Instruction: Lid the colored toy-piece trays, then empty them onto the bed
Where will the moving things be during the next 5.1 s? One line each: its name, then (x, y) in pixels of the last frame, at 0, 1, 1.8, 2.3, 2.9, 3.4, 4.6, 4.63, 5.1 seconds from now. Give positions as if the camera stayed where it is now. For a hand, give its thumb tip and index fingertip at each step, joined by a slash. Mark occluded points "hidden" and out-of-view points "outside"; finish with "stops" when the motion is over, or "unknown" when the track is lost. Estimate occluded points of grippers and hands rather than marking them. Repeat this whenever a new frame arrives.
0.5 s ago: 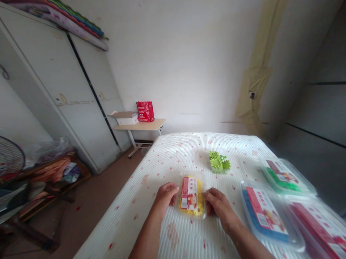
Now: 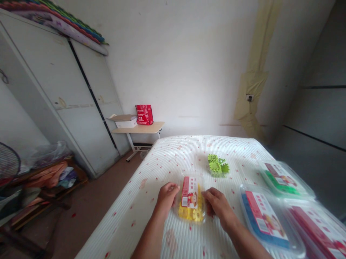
left hand: (180, 186)/(179, 188) (181, 190)/(177, 195) (179, 196)/(180, 198) (178, 200)/(178, 198) (178, 199)/(178, 196) (177, 200)/(176, 202) (185, 174)/(181, 178) stops
right hand: (203, 192)/(206, 199) (205, 198)/(207, 202) (205, 196)/(206, 202) (204, 197)/(206, 202) (204, 197)/(206, 201) (205, 197)/(207, 202) (200, 174)/(203, 179) stops

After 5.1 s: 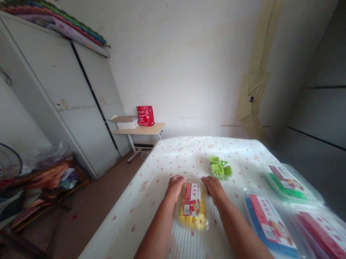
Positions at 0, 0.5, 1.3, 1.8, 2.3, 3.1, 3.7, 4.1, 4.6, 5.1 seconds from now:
lidded clear tray of yellow pieces: (193, 204) (193, 203) (215, 187) (247, 143) (242, 153) (231, 162) stops
clear tray of lime green pieces: (221, 168) (221, 168) (221, 168) (221, 168) (220, 168) (201, 214) stops
plain clear plastic lid: hidden hidden hidden hidden hidden hidden (137, 228) (142, 206) (202, 216) (200, 214)
left hand: (187, 178)/(184, 182) (186, 179)/(184, 185) (198, 181)/(197, 172) (214, 164)/(208, 162) (212, 167)/(211, 169) (186, 210)/(183, 217) (146, 230)/(144, 214) (132, 207)/(137, 201) (184, 214)/(185, 224) (183, 210)/(183, 203)
right hand: (201, 179)/(204, 183) (201, 178)/(204, 186) (222, 184)/(224, 177) (252, 144)/(254, 143) (240, 150)/(242, 152) (234, 156)/(235, 154) (196, 149)/(192, 142) (194, 177)/(190, 170) (215, 187)/(209, 182) (213, 187)/(210, 189)

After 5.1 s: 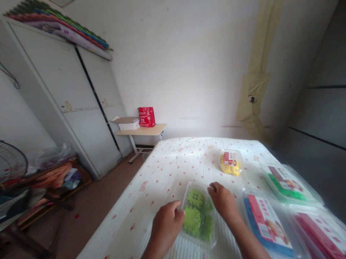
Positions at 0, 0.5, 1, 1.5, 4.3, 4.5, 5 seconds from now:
plain clear plastic lid: (198, 214) (197, 214) (197, 215) (198, 214) (169, 198) (177, 206) (175, 202)
clear lid with pink label: (288, 181) (288, 181) (288, 181) (288, 181) (201, 206) (199, 207) (200, 210)
left hand: (181, 210)/(181, 203) (191, 183)/(190, 188) (191, 184)/(189, 188) (190, 184)/(189, 189) (173, 178)/(173, 182) (176, 180)/(180, 183) (170, 181)/(172, 183)
right hand: (211, 187)/(209, 189) (213, 187)/(212, 195) (212, 187)/(212, 194) (214, 186)/(213, 196) (198, 233)/(199, 192) (195, 221)/(200, 199) (215, 210)/(211, 197)

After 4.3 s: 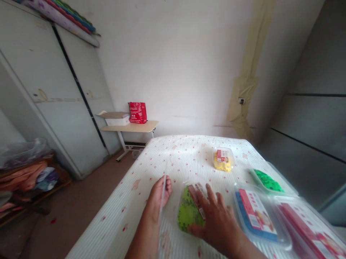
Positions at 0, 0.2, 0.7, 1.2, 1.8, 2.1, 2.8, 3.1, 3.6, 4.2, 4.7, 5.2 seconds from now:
clear tray of lime green pieces: (190, 210) (190, 210) (190, 210) (190, 210) (194, 211) (195, 211) (194, 211) (194, 211) (196, 211) (197, 203) (211, 181) (213, 180)
plain clear plastic lid: (163, 196) (171, 203) (170, 199) (155, 201) hidden hidden hidden hidden (161, 199) (161, 199) (161, 199) (156, 201)
clear lid with pink label: (197, 201) (196, 203) (196, 205) (196, 205) (194, 205) (195, 205) (194, 205) (195, 205) (196, 205) (198, 198) (212, 177) (213, 176)
clear tray of dark green pieces: (269, 181) (269, 181) (269, 181) (269, 181) (269, 181) (269, 181) (269, 181) (269, 181) (269, 181) (269, 181) (270, 180) (249, 191)
left hand: (168, 176)/(168, 179) (171, 178)/(175, 180) (165, 179)/(167, 180) (153, 176)/(151, 174) (185, 180)/(184, 185) (186, 181)/(185, 185) (186, 180)/(185, 181) (183, 193)/(182, 184) (184, 201)/(178, 190) (192, 221)/(176, 196) (210, 195)/(197, 175) (178, 204)/(169, 182)
right hand: (194, 228)/(194, 188) (192, 216)/(195, 195) (211, 205)/(206, 193) (210, 201)/(209, 187) (208, 182)/(206, 187) (207, 182)/(206, 188) unknown

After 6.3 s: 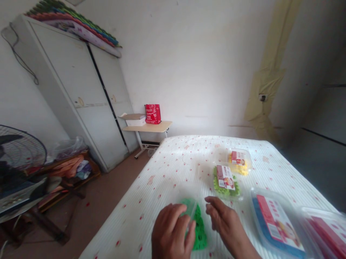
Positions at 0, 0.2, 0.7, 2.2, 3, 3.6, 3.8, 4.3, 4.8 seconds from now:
plain clear plastic lid: (183, 218) (192, 221) (195, 223) (192, 224) (191, 224) (191, 220) stops
clear tray of dark green pieces: (194, 224) (194, 224) (194, 224) (190, 226) (189, 226) (190, 227) (191, 228) (187, 227) (188, 227)
left hand: (189, 222)/(190, 222) (210, 236)/(205, 234) (176, 192)/(176, 188) (180, 190)/(180, 197) (178, 190)/(179, 198) (177, 191)/(179, 189) (178, 190)/(176, 184) (182, 218)/(174, 195) (181, 217)/(175, 196)
right hand: (208, 204)/(203, 201) (207, 201)/(203, 196) (207, 206)/(203, 197) (203, 197)/(199, 195) (200, 188)/(196, 191) (197, 190)/(195, 189) (198, 190)/(196, 189) (197, 190)/(195, 189) (201, 192)/(197, 188)

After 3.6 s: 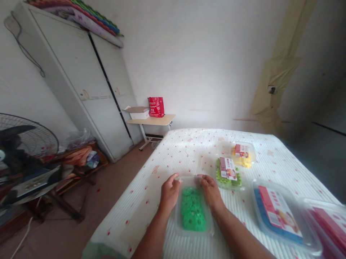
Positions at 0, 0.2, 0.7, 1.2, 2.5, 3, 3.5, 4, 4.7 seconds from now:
plain clear plastic lid: (193, 206) (194, 206) (194, 206) (194, 207) hidden hidden (274, 178) (294, 162) (285, 170)
clear tray of dark green pieces: (193, 209) (194, 210) (193, 210) (193, 210) hidden hidden (277, 179) (294, 166) (283, 172)
left hand: (181, 180)/(182, 178) (181, 179)/(179, 174) (185, 204)/(177, 184) (184, 203)/(179, 184) unknown

